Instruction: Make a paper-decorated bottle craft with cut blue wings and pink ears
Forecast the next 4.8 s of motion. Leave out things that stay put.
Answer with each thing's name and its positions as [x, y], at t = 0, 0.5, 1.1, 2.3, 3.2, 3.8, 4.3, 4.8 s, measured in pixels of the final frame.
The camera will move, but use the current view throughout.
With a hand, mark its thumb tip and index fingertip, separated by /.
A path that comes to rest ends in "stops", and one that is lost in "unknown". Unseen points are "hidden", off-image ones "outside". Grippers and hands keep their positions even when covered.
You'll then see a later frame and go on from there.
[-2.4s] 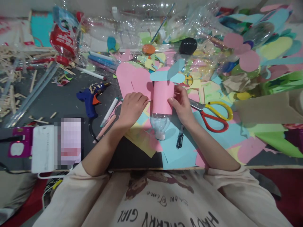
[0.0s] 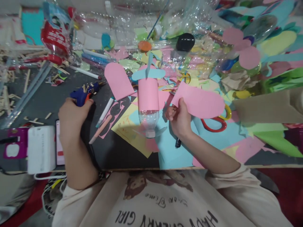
pink rounded paper ear with folded tab: [198, 102] [189, 96] [185, 97] [182, 97] [181, 98] stops
blue hot glue gun: [83, 95] [91, 68] [123, 95] [126, 102] [124, 101] [123, 100] [122, 100] [121, 99]
left hand: [94, 102]/[77, 103] [113, 90]/[97, 81] [129, 108]/[117, 92] [126, 112]/[117, 101] [124, 112]/[115, 99] stops
right hand: [183, 93]/[173, 115] [174, 93]/[170, 112] [167, 96]/[166, 116] [164, 101]/[167, 118] [162, 103]/[167, 120] [162, 104]/[169, 121] [161, 105]/[168, 121] [161, 107]/[167, 122]

